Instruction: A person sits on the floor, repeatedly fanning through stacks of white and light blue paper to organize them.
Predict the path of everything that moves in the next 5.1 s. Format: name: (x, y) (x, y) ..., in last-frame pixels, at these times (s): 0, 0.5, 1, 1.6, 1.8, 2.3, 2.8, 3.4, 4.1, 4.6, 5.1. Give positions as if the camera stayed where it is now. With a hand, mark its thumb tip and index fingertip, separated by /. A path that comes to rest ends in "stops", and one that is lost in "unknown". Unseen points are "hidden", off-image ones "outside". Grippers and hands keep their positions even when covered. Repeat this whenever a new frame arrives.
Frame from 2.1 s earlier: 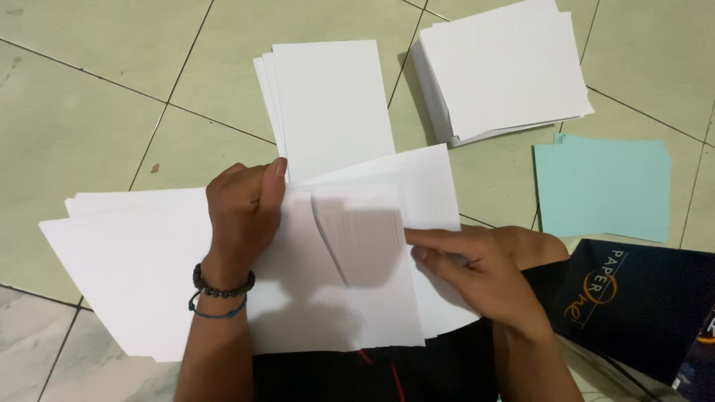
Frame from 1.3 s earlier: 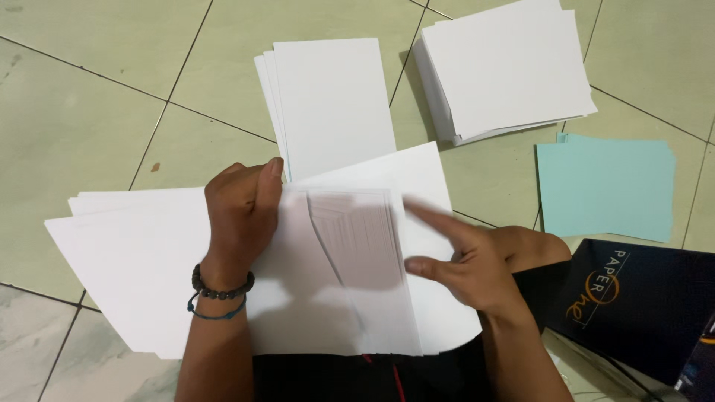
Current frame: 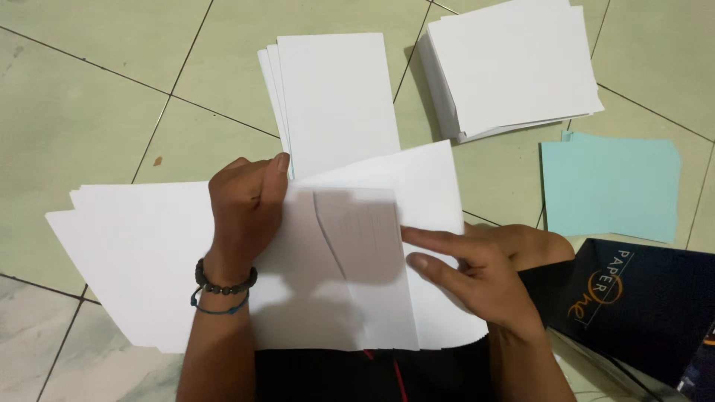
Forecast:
large fanned stack of white paper: (264, 268) (264, 268) (229, 271) (236, 268) (236, 270) (282, 315) (271, 283) stops
thin bundle of white paper: hidden hidden hidden (351, 226) (356, 231) (395, 211) (575, 177) (532, 172) (540, 170) (566, 129) (580, 193)
light blue paper sheet: (610, 190) (610, 190) (610, 190) (610, 190) (610, 190) (610, 190) (610, 190) (610, 190) (610, 190) (613, 189) (624, 176)
left hand: (275, 160)/(274, 215) (273, 160)/(274, 213) (327, 173)/(294, 215) (284, 187)/(280, 223) (282, 192)/(284, 224) (308, 237)/(300, 254) (418, 218)/(361, 134) (476, 188)/(464, 172) (479, 178)/(477, 166) (491, 161)/(474, 132) (487, 190)/(483, 177)
right hand: (421, 273)/(409, 239) (413, 274)/(411, 229) (404, 269)/(412, 282) (387, 319)/(378, 308) (390, 308)/(380, 305) (432, 289)/(436, 287) (590, 242)/(615, 227) (546, 192)/(577, 167) (538, 192)/(549, 169) (542, 215)/(584, 205) (619, 263)/(621, 281)

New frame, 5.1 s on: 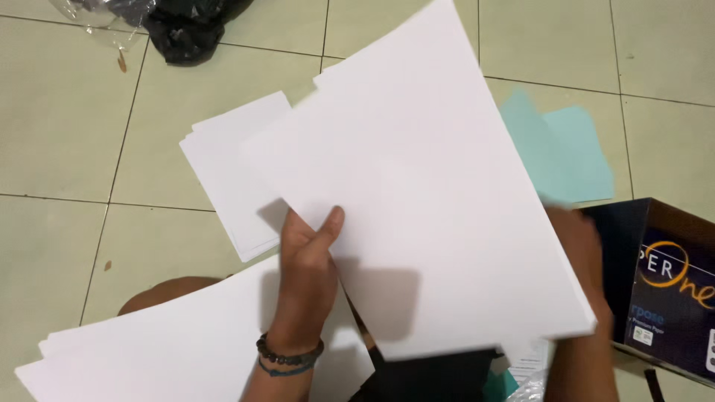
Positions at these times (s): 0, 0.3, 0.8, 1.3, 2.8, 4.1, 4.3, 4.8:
large fanned stack of white paper: (201, 346) (201, 346) (201, 346) (201, 346) (201, 346) (201, 346) (201, 346) (203, 366)
thin bundle of white paper: (419, 195) (450, 283) (457, 270) (446, 163) (424, 187) (208, 154) (216, 183) (168, 192)
light blue paper sheet: (536, 151) (518, 219) (479, 140) (489, 88) (443, 149) hidden hidden hidden
left hand: (338, 218)/(339, 205) (403, 256)/(398, 237) (415, 251)/(410, 219) (378, 191)/(377, 179) (396, 193)/(385, 180) (157, 288)/(163, 279) (162, 285)/(177, 282) (265, 261)/(245, 270)
right hand: (533, 236)/(543, 252) (528, 348)/(509, 331) (534, 259)/(548, 240) (470, 177)/(491, 151) (463, 185)/(473, 157) (319, 173)/(319, 164) (310, 191)/(317, 185) (333, 284)/(329, 291)

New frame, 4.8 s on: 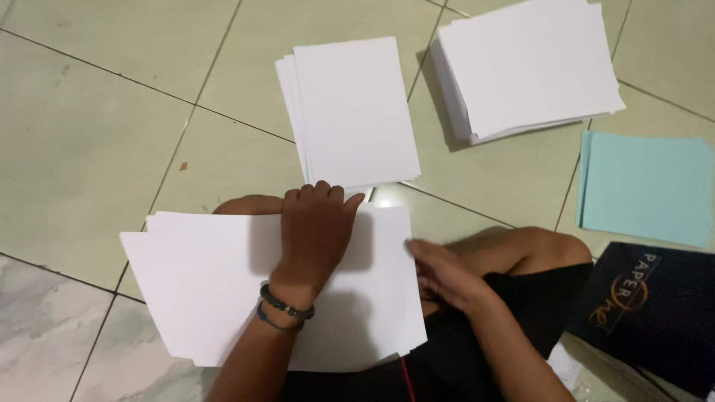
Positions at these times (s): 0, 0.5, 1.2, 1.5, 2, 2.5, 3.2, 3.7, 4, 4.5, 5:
large fanned stack of white paper: (277, 288) (282, 280) (306, 246) (302, 242) (293, 230) (287, 231) (305, 219) (300, 224) (308, 229) (312, 250) (309, 251)
left hand: (363, 207)/(336, 210) (332, 215)/(335, 196) (355, 144)/(333, 183) (344, 140)/(313, 178) (322, 118)/(303, 163) (311, 126)/(305, 173) (303, 112)/(292, 161) (314, 108)/(293, 154) (320, 117)/(293, 159) (330, 143)/(307, 178) (328, 145)/(306, 179)
right hand: (411, 249)/(399, 254) (401, 253)/(391, 247) (456, 223)/(440, 209) (438, 269)/(432, 260) (420, 268)/(427, 253) (410, 261)/(426, 249) (433, 257)/(436, 235) (439, 266)/(448, 251) (617, 328)/(539, 306) (503, 344)/(468, 297) (503, 332)/(466, 301)

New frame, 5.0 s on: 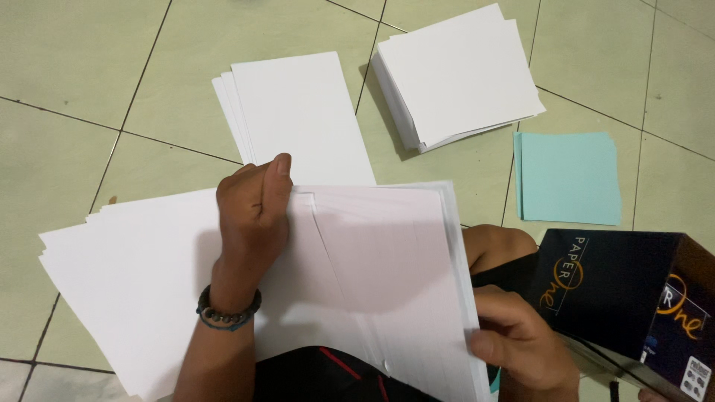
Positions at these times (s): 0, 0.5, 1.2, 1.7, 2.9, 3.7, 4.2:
right hand: (475, 342)/(435, 314) (474, 351)/(440, 294) (467, 327)/(442, 281) (456, 336)/(436, 291) (444, 339)/(427, 283) (441, 333)/(424, 286) (443, 297)/(441, 235)

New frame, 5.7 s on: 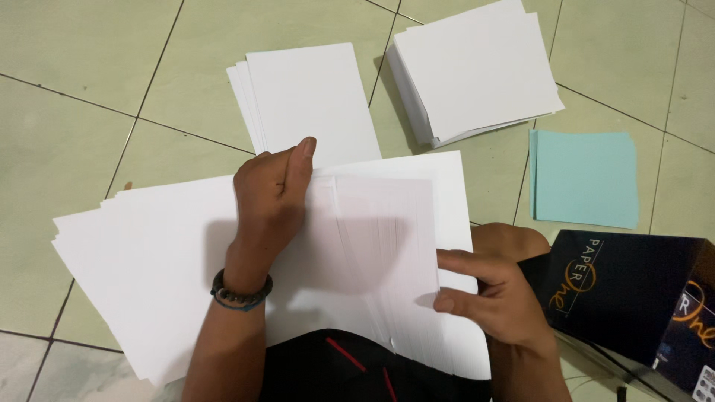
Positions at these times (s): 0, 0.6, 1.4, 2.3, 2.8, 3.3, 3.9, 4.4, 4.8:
large fanned stack of white paper: (277, 268) (274, 269) (273, 267) (272, 266) (271, 265) (270, 266) (271, 268) (295, 289) (327, 311)
left hand: (306, 153)/(276, 192) (304, 153)/(274, 192) (302, 153)/(271, 191) (301, 152)/(272, 190) (302, 153)/(271, 192) (302, 154)/(271, 191) (302, 153)/(273, 190) (316, 176)/(293, 237) (343, 207)/(323, 250)
right hand: (436, 310)/(427, 263) (443, 300)/(436, 259) (439, 290)/(427, 256) (429, 311)/(427, 253) (427, 309)/(430, 253) (421, 312)/(419, 256) (422, 307)/(421, 252) (448, 273)/(438, 245) (477, 279)/(452, 205)

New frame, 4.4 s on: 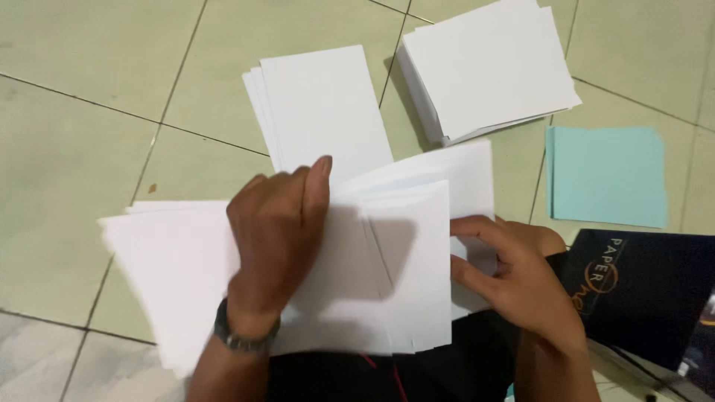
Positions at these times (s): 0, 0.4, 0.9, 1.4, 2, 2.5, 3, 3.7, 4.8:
large fanned stack of white paper: (296, 277) (329, 300) (297, 307) (280, 308) (311, 329) (317, 306) stops
thin bundle of white paper: hidden hidden (381, 235) (363, 264) (436, 176) (616, 132) (567, 167) (567, 169) (443, 107)
left hand: (319, 170)/(297, 229) (348, 202)/(328, 243) (320, 214)/(319, 241) (277, 233)/(307, 274) (310, 237)/(315, 268) (486, 168)/(418, 73) (503, 176)/(500, 146) (497, 179)/(498, 170) (374, 173)/(364, 155)
right hand: (452, 267)/(443, 240) (484, 275)/(458, 200) (384, 342)/(384, 301) (407, 331)/(384, 321) (449, 253)/(449, 241) (624, 189)/(662, 156) (576, 185)/(595, 169) (556, 185)/(570, 167) (576, 200)/(571, 198)

